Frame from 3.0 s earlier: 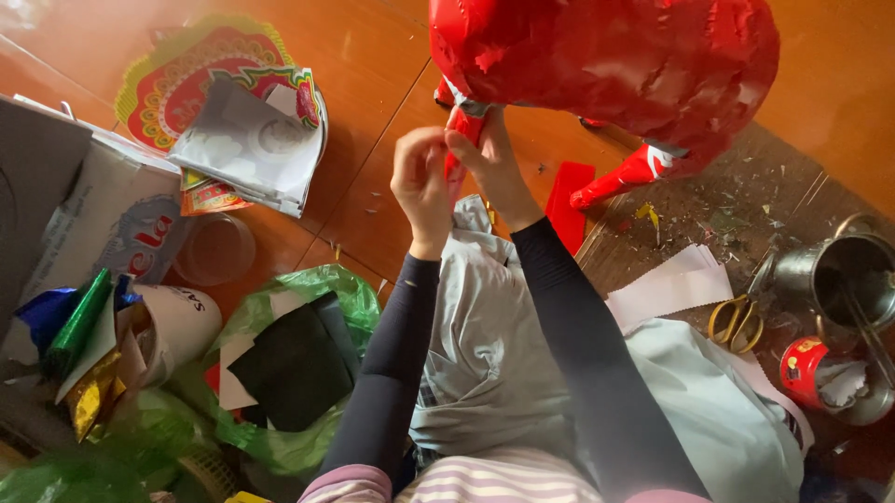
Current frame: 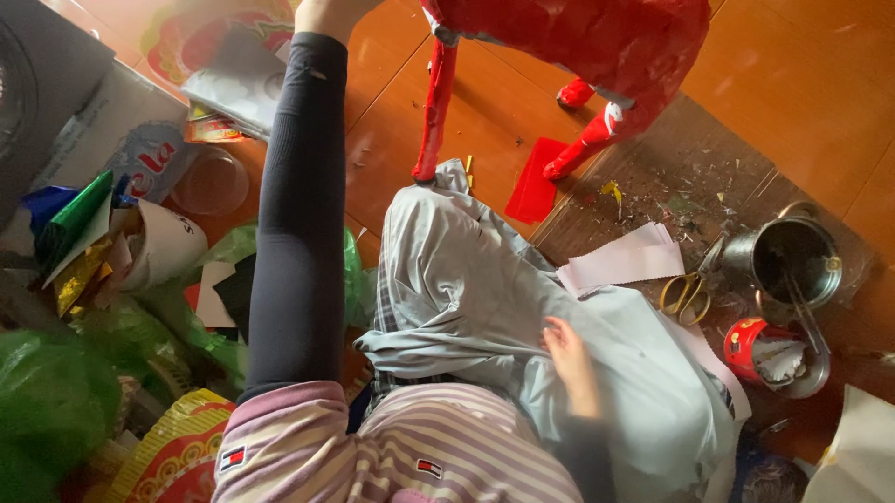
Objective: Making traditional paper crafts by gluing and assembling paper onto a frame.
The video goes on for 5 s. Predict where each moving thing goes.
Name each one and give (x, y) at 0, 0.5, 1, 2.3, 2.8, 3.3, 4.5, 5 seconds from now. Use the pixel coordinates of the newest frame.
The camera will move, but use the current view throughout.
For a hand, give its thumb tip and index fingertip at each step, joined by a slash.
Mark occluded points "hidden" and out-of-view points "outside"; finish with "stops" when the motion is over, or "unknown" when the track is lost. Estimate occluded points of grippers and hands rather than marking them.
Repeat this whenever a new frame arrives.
gold-handled scissors: (691, 286) (691, 286) (691, 286) (691, 286) (691, 286) (737, 307) (578, 333) (584, 313)
pale pink paper strip: (625, 263) (625, 263) (625, 263) (625, 263) (625, 263) (648, 268) (631, 265) (633, 272)
right hand: (545, 330)/(544, 317) (548, 333)/(547, 320) (550, 333)/(549, 320) (529, 286)/(529, 275) (636, 322)/(632, 339) (728, 325)/(772, 318) (603, 326)/(574, 317) (590, 295)/(579, 295)

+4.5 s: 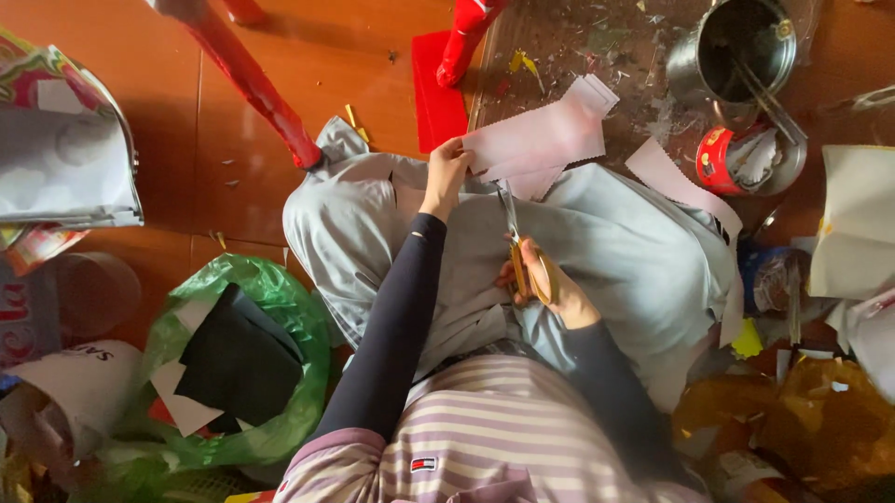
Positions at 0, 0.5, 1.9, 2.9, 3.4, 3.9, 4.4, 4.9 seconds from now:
gold-handled scissors: (519, 249) (514, 225) (521, 212) (634, 143) stops
pale pink paper strip: (534, 142) (539, 151) (545, 152) (537, 166) stops
thin glue brush: hidden hidden hidden (757, 86) (644, 159) (527, 180) (531, 184) (548, 162)
left hand: (472, 153)/(479, 141) (479, 157)/(484, 146) (481, 157)/(486, 153) (483, 148)/(490, 145) (480, 149)/(488, 137) (488, 145)/(498, 126) (480, 146)/(489, 120) (492, 151)/(505, 130)
right hand: (532, 242)/(506, 239) (506, 215)/(498, 215) (515, 197)/(512, 190) (751, 122)/(758, 90) (652, 176)/(644, 160) (556, 224)/(552, 202) (562, 231)/(557, 210) (559, 221)/(555, 199)

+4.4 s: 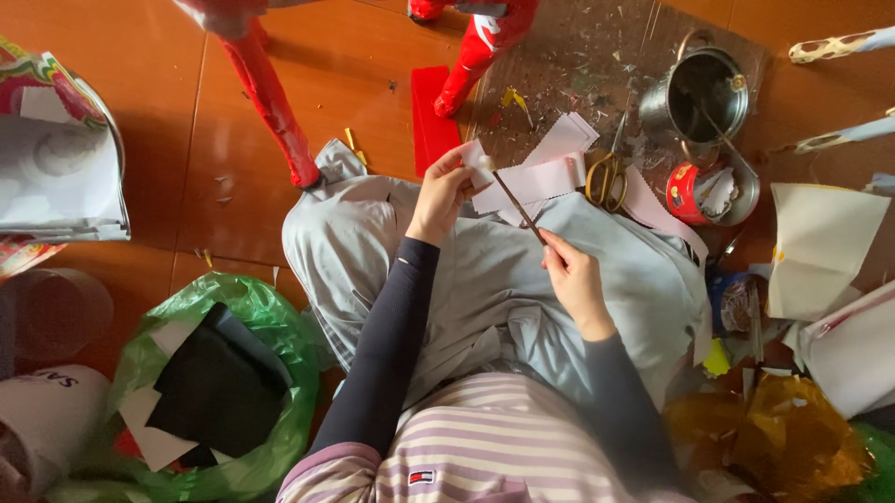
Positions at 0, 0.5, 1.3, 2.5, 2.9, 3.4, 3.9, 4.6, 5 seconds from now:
small paper patch, red with pale back: (475, 163) (486, 168) (471, 158) (428, 81) (434, 78) (437, 74) (444, 79) (442, 73) (450, 74)
thin glue brush: (516, 204) (532, 184) (732, 129) (693, 119) stops
left hand: (469, 167)/(478, 143) (480, 173)/(492, 154) (464, 164)/(472, 141) (435, 112)/(417, 74) (435, 97)/(417, 65) (439, 99)/(419, 64) (426, 111)/(415, 63) (438, 119)/(420, 72) (437, 113)/(430, 63)
right hand: (546, 248)/(542, 229) (543, 239)/(540, 219) (735, 175)/(737, 161) (444, 93)/(449, 93) (441, 94)/(454, 92) (435, 84)/(478, 44) (464, 88)/(475, 81) (435, 93)/(445, 78) (457, 80)/(460, 70)

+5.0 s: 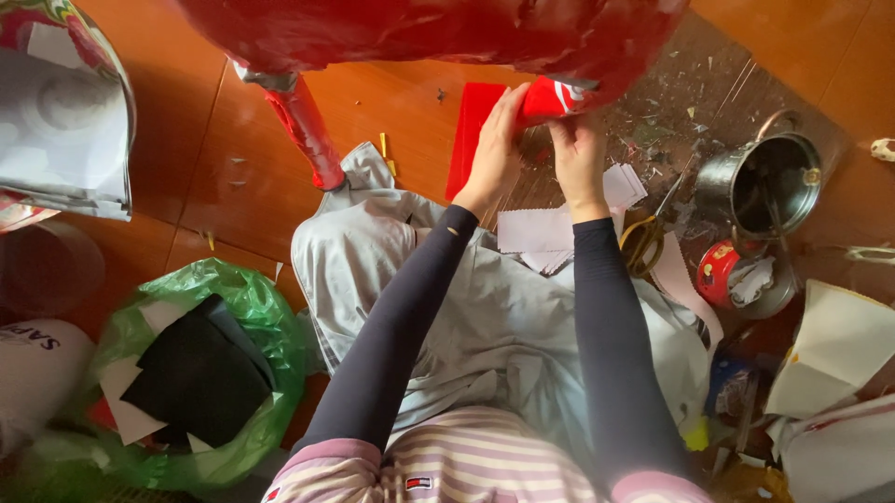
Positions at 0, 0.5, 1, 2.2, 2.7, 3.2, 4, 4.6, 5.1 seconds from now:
red paper horse: (434, 34) (434, 34) outside hidden hidden hidden outside stops
bamboo horse frame with grey paper: (878, 207) (878, 207) (878, 207) (878, 207) (878, 207) (878, 207) (878, 207) outside outside
left hand: (512, 136)/(522, 84) (461, 163)/(459, 157) (455, 167)/(456, 163) (452, 156)/(447, 145) (457, 157)/(449, 144) (462, 158)/(455, 147) (460, 158)/(455, 147) (457, 306)/(468, 291) (463, 300)/(468, 290)
right hand: (550, 115)/(554, 103) (510, 155)/(509, 149) (280, 70)/outside unknown

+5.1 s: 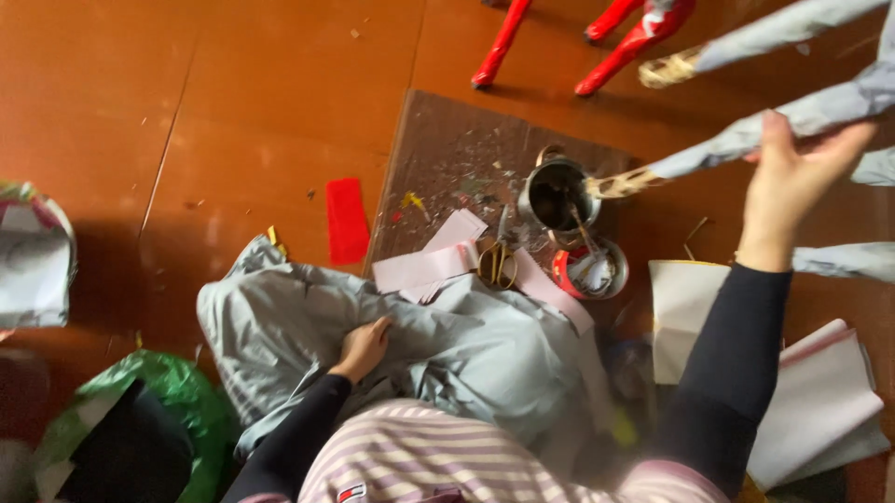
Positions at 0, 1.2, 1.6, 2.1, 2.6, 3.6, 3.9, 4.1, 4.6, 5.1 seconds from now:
bamboo horse frame with grey paper: (839, 105) (452, 130) (434, 130) (376, 82) (332, 124) stops
black paper sheet: (126, 447) (126, 447) (126, 447) (126, 447) (126, 447) (126, 447) (126, 447) outside (62, 502) (336, 281)
left hand: (386, 332)/(389, 323) (195, 309)/(191, 300) (259, 244)/(243, 221) (193, 185)/(148, 163) (389, 375)/(394, 371) (6, 461)/(2, 470) outside (54, 478)/(1, 492) (1, 486)/(5, 490) (308, 351)/(305, 332)
right hand: (772, 133)/(835, 107) (348, 245)/(358, 219) (459, 224)/(477, 208) (384, 226)/(388, 214) (402, 244)/(406, 234) (411, 307)/(405, 321) (410, 310)/(405, 325) (407, 310)/(402, 324) (399, 317)/(396, 329) (348, 321)/(340, 316)

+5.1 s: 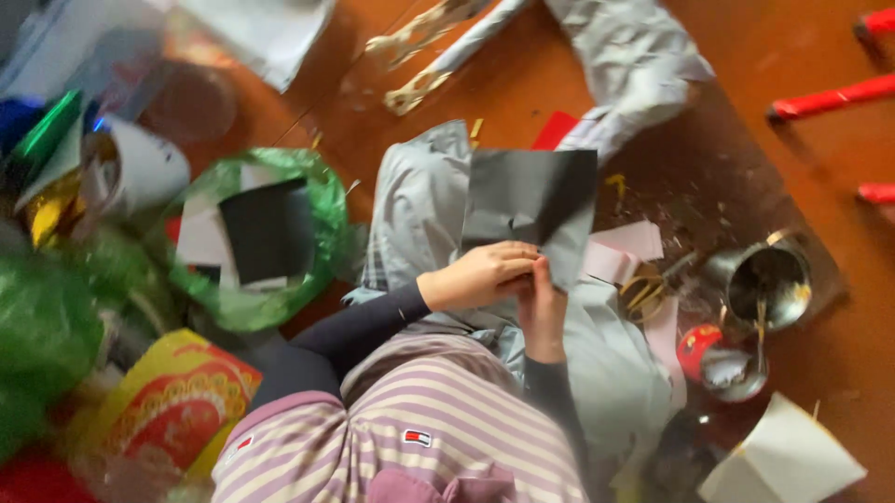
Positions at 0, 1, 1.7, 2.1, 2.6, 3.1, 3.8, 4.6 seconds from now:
bamboo horse frame with grey paper: (622, 49) (692, 88) (666, 68) (649, 32) (618, 38) (615, 35) (618, 31) (645, 95)
black paper sheet: (531, 212) (595, 256) (618, 245) (618, 245) (618, 245) (618, 245) (618, 245) (639, 251)
left hand: (523, 284)/(535, 268) (607, 193)/(603, 187) (558, 182)/(572, 194) (554, 183)/(576, 210) (542, 191)/(568, 213) (541, 191)/(565, 213) (542, 193)/(561, 215) (558, 305)/(555, 314)
right hand: (545, 270)/(536, 257) (625, 272)/(625, 258) (611, 239)/(628, 222) (576, 208)/(570, 211) (562, 210)/(559, 210) (561, 210)/(561, 213) (559, 209)/(561, 215) (644, 281)/(652, 284)

